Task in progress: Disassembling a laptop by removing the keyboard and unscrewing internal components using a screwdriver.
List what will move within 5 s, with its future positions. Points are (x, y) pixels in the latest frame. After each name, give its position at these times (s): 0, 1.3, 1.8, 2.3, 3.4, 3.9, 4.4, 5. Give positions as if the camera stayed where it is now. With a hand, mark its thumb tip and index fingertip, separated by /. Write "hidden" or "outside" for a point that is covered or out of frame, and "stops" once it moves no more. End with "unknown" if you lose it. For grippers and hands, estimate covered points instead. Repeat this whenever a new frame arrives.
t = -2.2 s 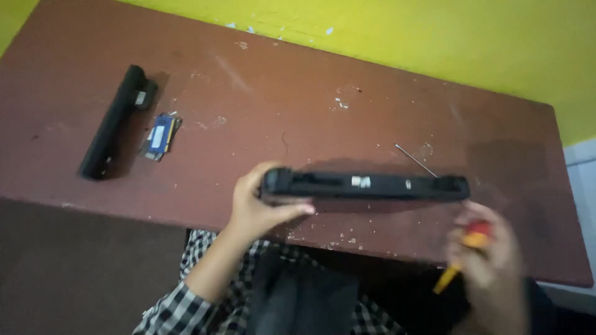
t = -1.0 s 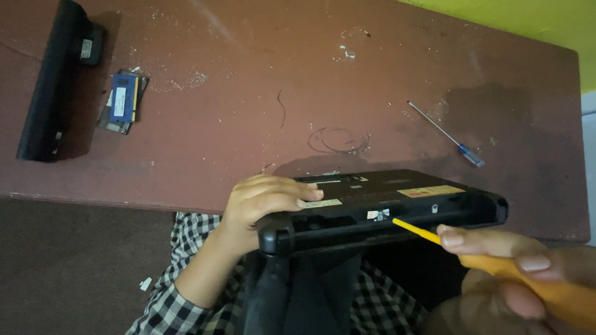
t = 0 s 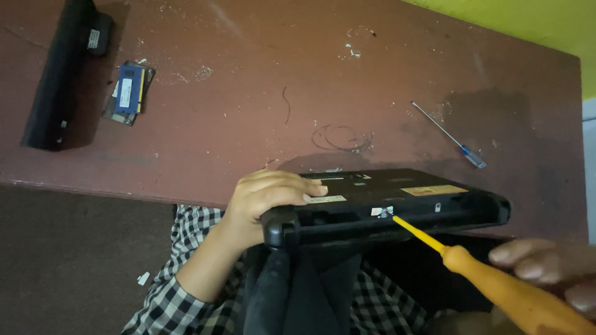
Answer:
black HP laptop: (386, 206) (384, 202) (385, 201) (383, 203) (385, 201) (386, 198) (382, 196) (375, 193)
yellow screwdriver with red cap: (484, 277) (489, 248) (488, 250) (483, 245) (489, 240) (490, 230) hidden hidden
left hand: (305, 218)/(306, 203) (306, 214)/(307, 198) (305, 211)/(305, 196) (303, 213)/(304, 197) (305, 209)/(306, 193) (307, 207)/(307, 190) (301, 210)/(302, 184) (313, 211)/(304, 174)
right hand: (564, 322)/(551, 275) (552, 261)/(543, 231) (550, 265)/(554, 265) (527, 280)/(490, 242) (544, 265)/(517, 217) (555, 265)/(526, 217) unknown

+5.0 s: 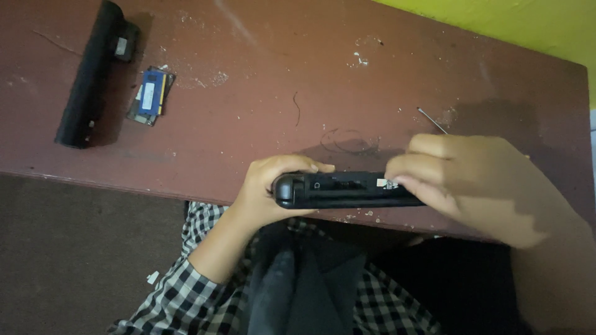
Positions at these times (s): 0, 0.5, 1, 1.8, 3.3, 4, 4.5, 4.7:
black HP laptop: (382, 190) (350, 120) (352, 123) (352, 123) (352, 123) (358, 127) (398, 151) (419, 193)
yellow screwdriver with red cap: hidden (511, 212) (417, 207) (390, 226) (422, 219) (429, 203) (472, 225) outside
left hand: (323, 205)/(315, 170) (317, 110)/(283, 94) (327, 134)/(299, 102) (370, 202)/(375, 197) (176, 100)/(169, 84) (328, 108)/(281, 64) (343, 136)/(289, 91) (360, 216)/(317, 176)
right hand: (408, 178)/(400, 178) (495, 197)/(495, 193) (398, 195)/(396, 194) (376, 200)/(372, 204) (410, 193)/(401, 186) (417, 191)/(429, 163) (470, 207)/(480, 177) outside

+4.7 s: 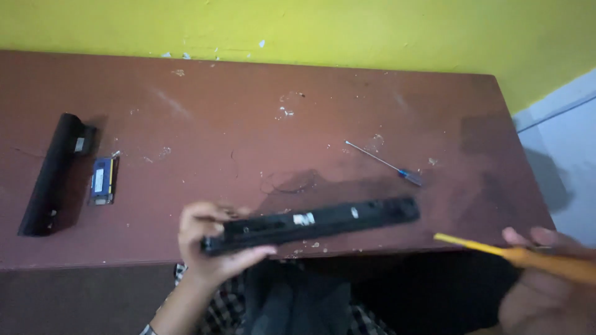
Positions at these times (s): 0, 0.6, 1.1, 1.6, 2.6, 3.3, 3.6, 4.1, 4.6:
black HP laptop: (312, 224) (305, 237) stops
yellow screwdriver with red cap: (517, 257) (420, 256) (424, 252) (423, 251) (409, 270) (422, 240) (424, 246) (419, 243) (428, 242)
left hand: (269, 255)/(214, 228) (264, 269)/(221, 236) stops
right hand: (536, 264)/(537, 240) (440, 271)/(476, 267) (447, 269)/(470, 250) (443, 271)/(473, 253) (443, 309)/(434, 285) (467, 265)/(469, 241) (458, 275)/(471, 252) (476, 272)/(472, 257) (471, 289)/(477, 257)

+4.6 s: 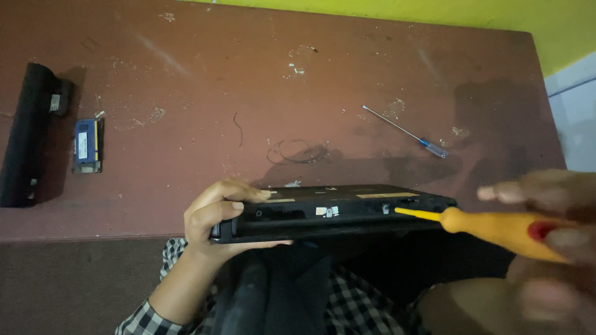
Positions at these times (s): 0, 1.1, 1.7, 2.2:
yellow screwdriver with red cap: (484, 226) (485, 229) (489, 220) (548, 224)
right hand: (535, 281)/(555, 248) (561, 267)/(530, 223) (531, 236)/(524, 203) (469, 260)/(515, 182)

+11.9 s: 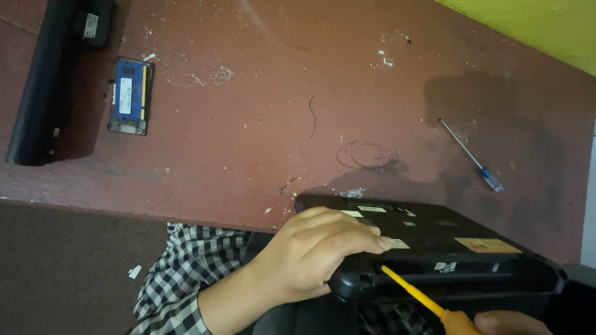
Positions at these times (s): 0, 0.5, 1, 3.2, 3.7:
black HP laptop: (433, 253) (441, 250) (400, 166) (392, 172) (386, 164)
yellow screwdriver with red cap: hidden hidden outside (515, 255) (415, 264)
left hand: (358, 244)/(378, 246) (368, 269)/(381, 242) (363, 128)/(311, 101) (176, 119)/(182, 94) (349, 222)/(383, 172)

